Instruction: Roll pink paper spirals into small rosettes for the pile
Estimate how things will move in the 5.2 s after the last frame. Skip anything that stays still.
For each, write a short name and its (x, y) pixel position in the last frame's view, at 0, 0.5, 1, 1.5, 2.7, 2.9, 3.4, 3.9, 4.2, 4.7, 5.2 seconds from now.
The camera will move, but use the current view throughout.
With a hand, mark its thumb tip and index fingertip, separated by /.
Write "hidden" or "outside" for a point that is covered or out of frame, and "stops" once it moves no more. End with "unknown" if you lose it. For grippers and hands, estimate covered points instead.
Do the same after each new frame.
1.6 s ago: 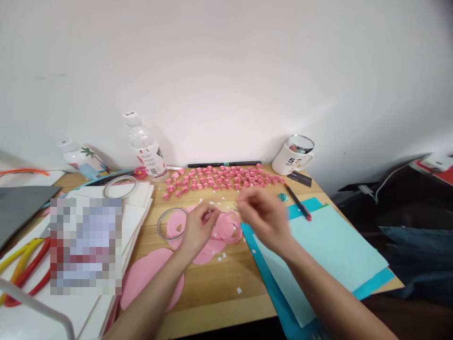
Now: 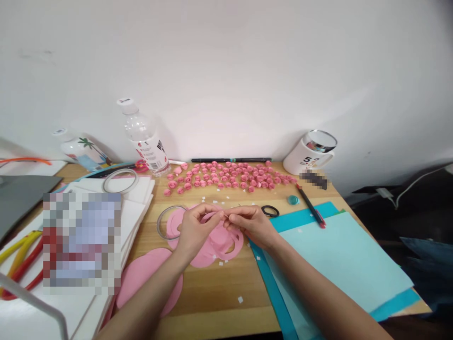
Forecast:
pink paper spiral: (225, 236) (225, 236) (225, 235) (225, 236) (225, 235) (225, 235) (226, 235) (228, 237) (228, 238) (229, 240) (231, 248)
left hand: (223, 214)/(221, 216) (225, 216)/(224, 218) (222, 214)/(222, 216) (223, 214)/(223, 217) (222, 214)/(222, 218) (222, 213)/(222, 218) (224, 215)/(223, 219) (226, 215)/(226, 228) (228, 219)/(226, 235) (228, 224)/(235, 230) (240, 240)/(242, 241)
right hand: (230, 218)/(224, 214) (226, 222)/(226, 218) (228, 215)/(224, 216) (227, 217)/(227, 219) (229, 216)/(227, 204) (229, 216)/(228, 204) (229, 218)/(229, 203) (227, 222)/(229, 200) (227, 228)/(228, 202) (228, 230)/(226, 206) (229, 249)/(216, 218)

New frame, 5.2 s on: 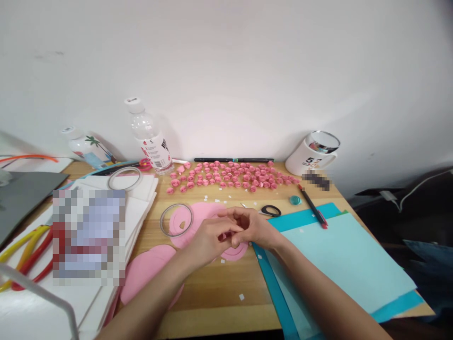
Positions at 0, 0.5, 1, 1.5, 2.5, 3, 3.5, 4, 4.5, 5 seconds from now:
pink paper spiral: (234, 246) (233, 236) (232, 234) (230, 233) (228, 233) stops
left hand: (243, 237)/(244, 239) (232, 221)/(239, 229) (229, 218)/(240, 216) (227, 219)/(227, 219) (229, 216)/(228, 214) (230, 216)/(231, 218) (229, 213)/(228, 213) (226, 212)/(229, 212) stops
right hand: (231, 246)/(219, 216) (231, 225)/(228, 209) (230, 221)/(232, 211) (230, 219)/(228, 213) (233, 211)/(234, 206) (231, 214)/(234, 213) (231, 214)/(229, 210) (232, 213)/(234, 209) (233, 211)/(231, 206) (234, 212)/(235, 208)

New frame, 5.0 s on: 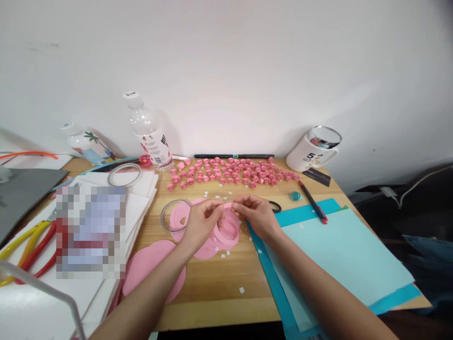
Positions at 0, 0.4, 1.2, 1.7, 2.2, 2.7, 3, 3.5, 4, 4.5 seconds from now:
pink paper spiral: (226, 227) (226, 225) (225, 225) (225, 225) (225, 224) (225, 224) (225, 224) (225, 224) (225, 223) (225, 217)
left hand: (225, 207)/(229, 207) (223, 206)/(227, 207) (224, 207)/(229, 206) (228, 208)/(230, 207) (227, 206)/(230, 204) (229, 207)/(232, 208) (228, 206)/(232, 206) (227, 207)/(232, 209) (227, 207)/(231, 204) (211, 197)/(221, 195)
right hand: (234, 207)/(235, 203) (235, 204)/(234, 200) (234, 205)/(234, 201) (234, 207)/(236, 204) (235, 205)/(234, 199) (235, 206)/(236, 202) (235, 205)/(232, 199) (235, 206)/(237, 202) (239, 201)/(240, 196) (241, 200)/(244, 198)

